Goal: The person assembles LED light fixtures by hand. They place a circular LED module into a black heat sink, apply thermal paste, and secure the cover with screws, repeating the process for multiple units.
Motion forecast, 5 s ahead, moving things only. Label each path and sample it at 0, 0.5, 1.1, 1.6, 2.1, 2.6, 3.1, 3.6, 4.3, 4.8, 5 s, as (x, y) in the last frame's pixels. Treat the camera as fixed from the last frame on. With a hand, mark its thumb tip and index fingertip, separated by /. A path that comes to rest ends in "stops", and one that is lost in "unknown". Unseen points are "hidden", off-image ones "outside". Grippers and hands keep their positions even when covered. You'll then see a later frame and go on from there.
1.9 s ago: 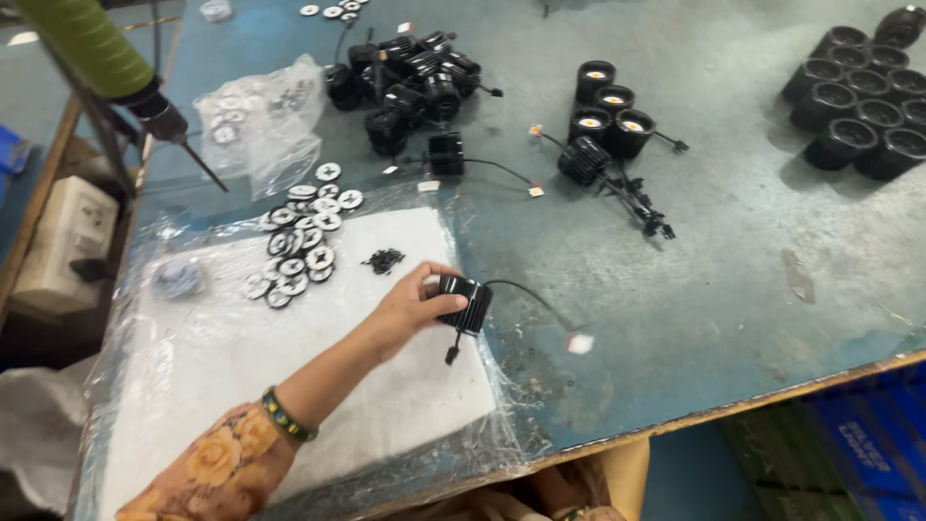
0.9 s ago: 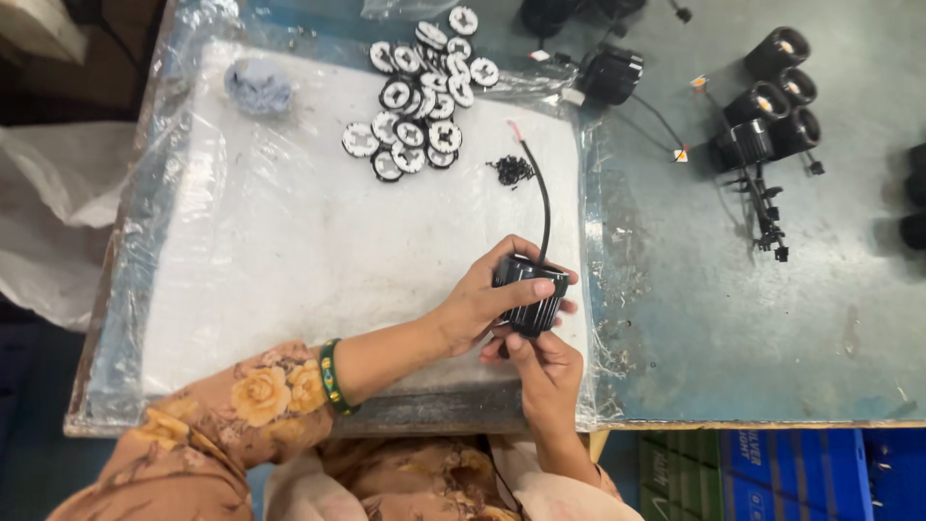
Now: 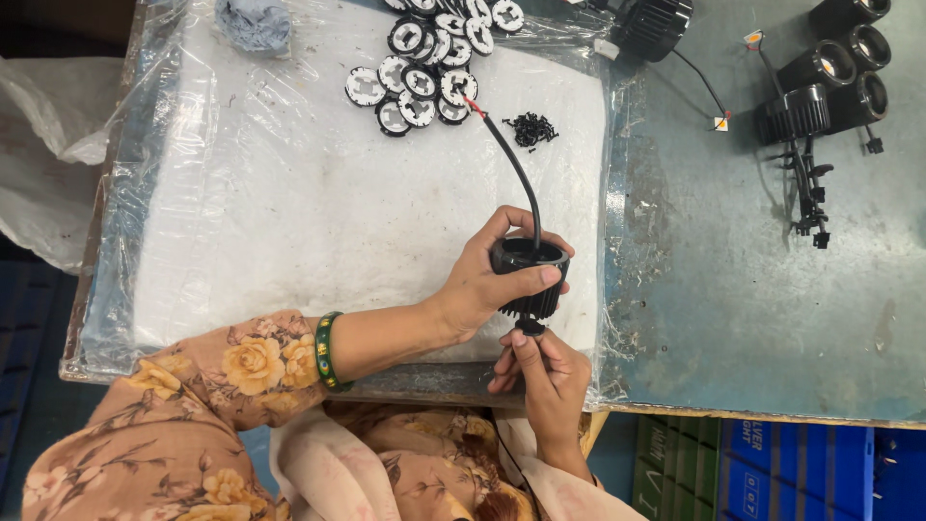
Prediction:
black finned heat sink with wired LED: (528, 276) (520, 254) (508, 229) (501, 218) (522, 251) (548, 375) (528, 352) (526, 343) (525, 344) (528, 343) (536, 346)
left hand: (551, 273)/(537, 239) (536, 232)/(529, 215) (511, 196)/(514, 187) (504, 185)/(503, 171) (541, 252)/(531, 223) (549, 429)/(568, 363) (530, 409)/(551, 352) (495, 358)/(523, 333) (503, 350)/(526, 333) (510, 351)/(536, 334) (526, 343)/(546, 323)
right hand: (522, 335)/(504, 343) (511, 345)/(499, 353) (503, 352)/(501, 363) (509, 378)/(507, 386) (496, 417)/(501, 419) (555, 407)/(594, 371) (533, 382)/(571, 353) (519, 381)/(553, 362) (516, 386)/(551, 366) (529, 384)/(565, 361) (560, 357)/(582, 338)

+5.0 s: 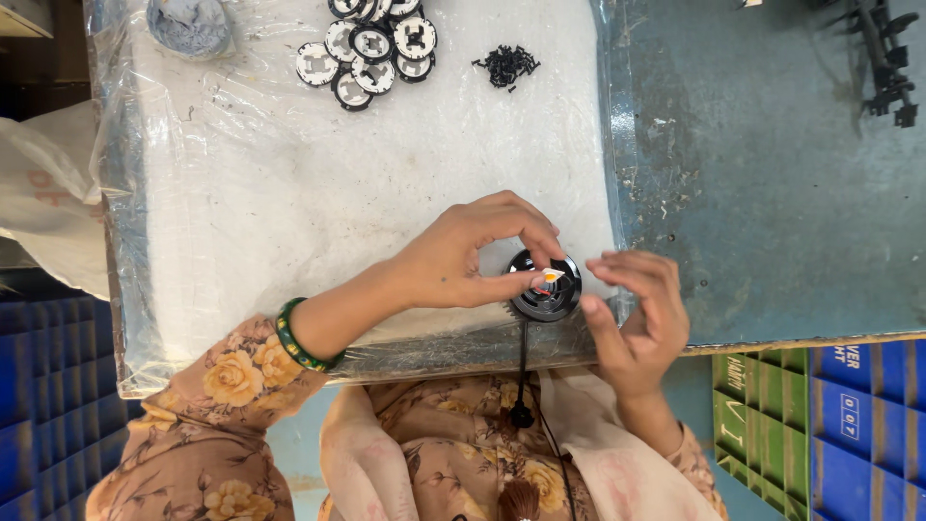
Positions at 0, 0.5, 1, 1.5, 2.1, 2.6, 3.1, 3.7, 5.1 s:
black finned heat sink with wired LED: (544, 285) (537, 280) (537, 278) (542, 279) (547, 283) (570, 276) (573, 278) (561, 281) (546, 296)
round black and white LED holder: (373, 74) (373, 74) (373, 74) (373, 74) (373, 74) (373, 74) (373, 74) (448, 56) (570, 292)
left hand: (533, 284)/(552, 259) (556, 296)/(532, 270) (549, 292)/(533, 281) (545, 293)/(544, 278) (538, 290)/(529, 263) (577, 288)/(572, 275) (582, 290)/(577, 275) (567, 288)/(554, 274) (538, 317)/(548, 281)
right hand: (575, 293)/(597, 269) (568, 269)/(575, 265) (575, 272)/(567, 274) (575, 279)/(578, 268) (578, 278)/(585, 268) (591, 168)/(598, 167) (445, 84)/(442, 67) (476, 52)/(478, 50) (592, 302)/(595, 301)

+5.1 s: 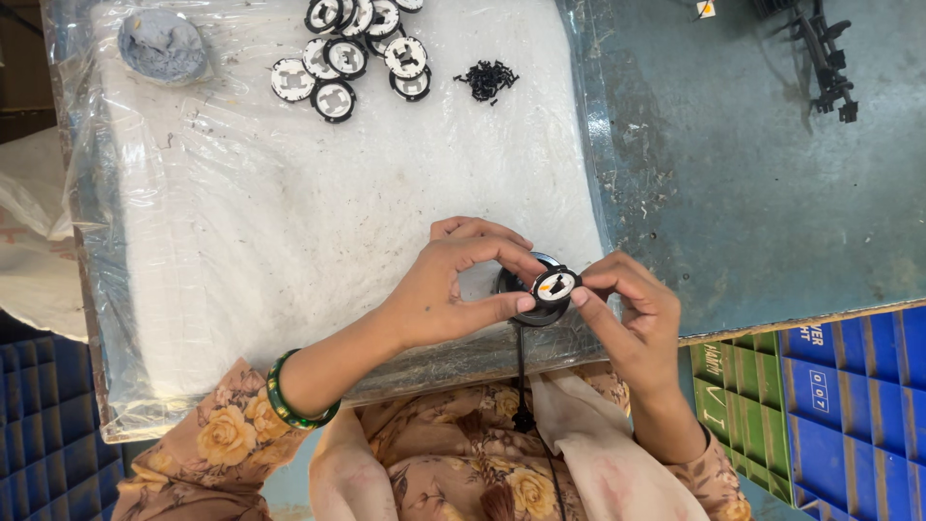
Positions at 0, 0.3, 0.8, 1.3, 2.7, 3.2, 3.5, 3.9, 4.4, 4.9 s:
left hand: (527, 312)/(534, 277) (531, 309)/(537, 279) (523, 311)/(540, 284) (530, 316)/(539, 286) (530, 300)/(550, 266) (540, 305)/(532, 288) (539, 305)/(524, 295) (538, 302)/(523, 294) (529, 309)/(521, 290) (529, 301)/(534, 274)
right hand: (575, 294)/(579, 293) (579, 293)/(579, 295) (581, 289)/(581, 278) (580, 287)/(583, 280) (591, 285)/(586, 261) (586, 304)/(592, 273) (579, 297)/(583, 277) (577, 279)/(581, 261) (574, 281)/(572, 266) (574, 276)/(573, 258)

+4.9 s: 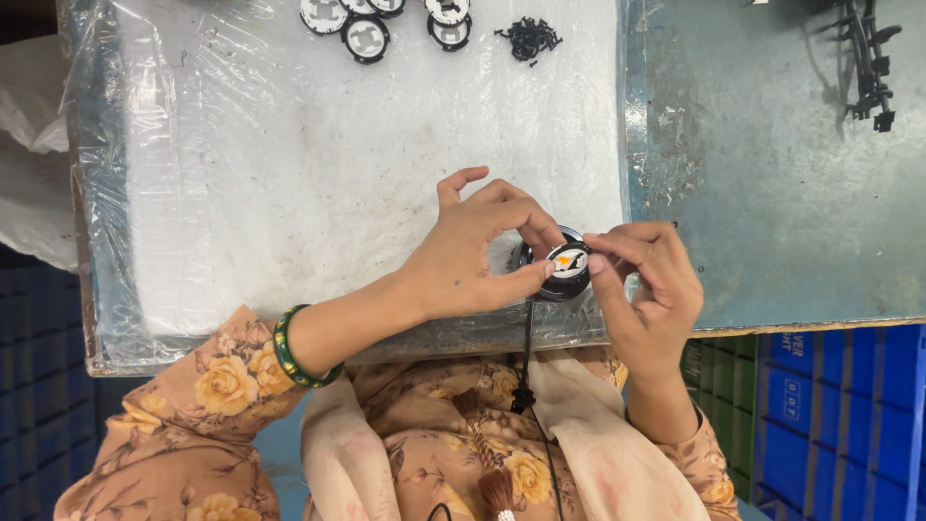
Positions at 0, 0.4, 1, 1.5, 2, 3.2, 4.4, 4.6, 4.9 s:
left hand: (545, 277)/(554, 250) (547, 270)/(562, 242) (548, 266)/(563, 240) (548, 265)/(562, 244) (549, 261)/(567, 242) (561, 263)/(574, 244) (530, 279)/(571, 248) (544, 288)/(569, 252) (550, 284)/(567, 258)

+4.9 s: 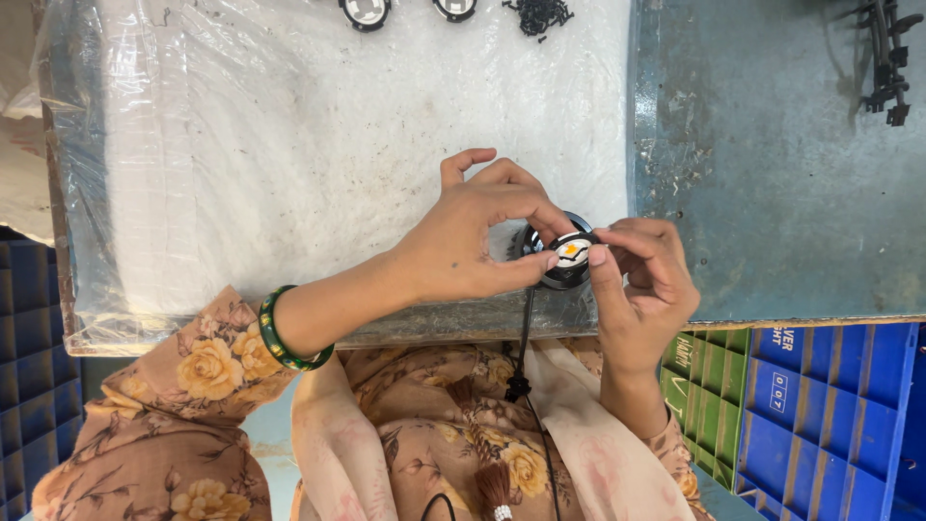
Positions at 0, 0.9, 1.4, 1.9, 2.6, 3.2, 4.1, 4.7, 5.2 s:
black finned heat sink with wired LED: (556, 250) (556, 251) (556, 251) (554, 251) (582, 242) (608, 246) hidden hidden hidden
round black and white LED holder: (573, 252) (580, 246) (579, 251) (586, 248) (609, 269) (611, 281) hidden hidden hidden
left hand: (547, 270)/(565, 244) (556, 258)/(579, 189) (555, 260)/(564, 200) (572, 290)/(563, 249) (577, 284)/(579, 264) (595, 296)/(609, 281) (610, 272)/(627, 262) (616, 268)/(637, 257) (619, 267)/(644, 254)
right hand: (593, 248)/(603, 234) (603, 243)/(617, 221) (600, 251)/(618, 222) (605, 243)/(636, 216) (617, 273)/(631, 260) outside outside outside outside

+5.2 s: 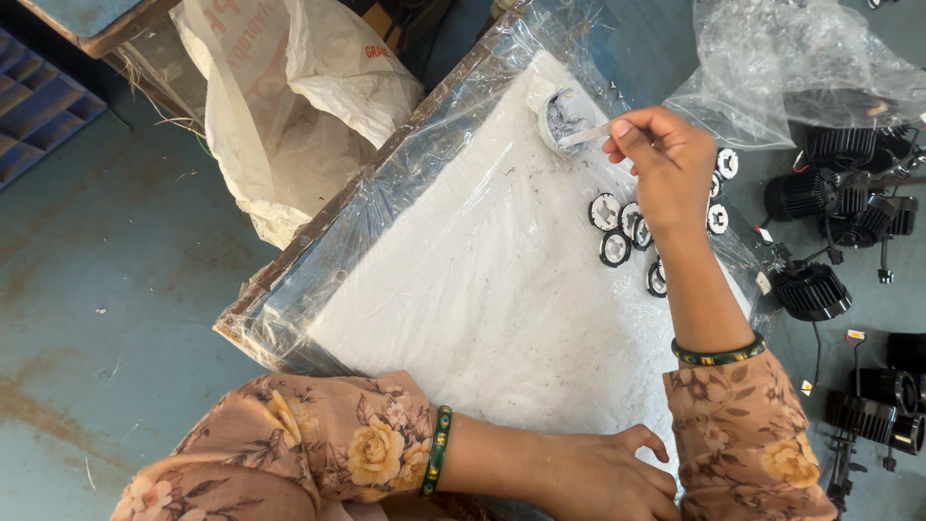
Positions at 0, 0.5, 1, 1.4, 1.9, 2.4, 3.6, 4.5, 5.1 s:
thin white paste applicator stick: (587, 136) (602, 135) (601, 147) (699, 104) (779, 419) outside outside outside outside
right hand: (619, 125)/(612, 130) (632, 123)/(625, 133) (629, 133)/(623, 139) (743, 105)/(741, 108) (837, 446)/(833, 451) outside outside outside outside

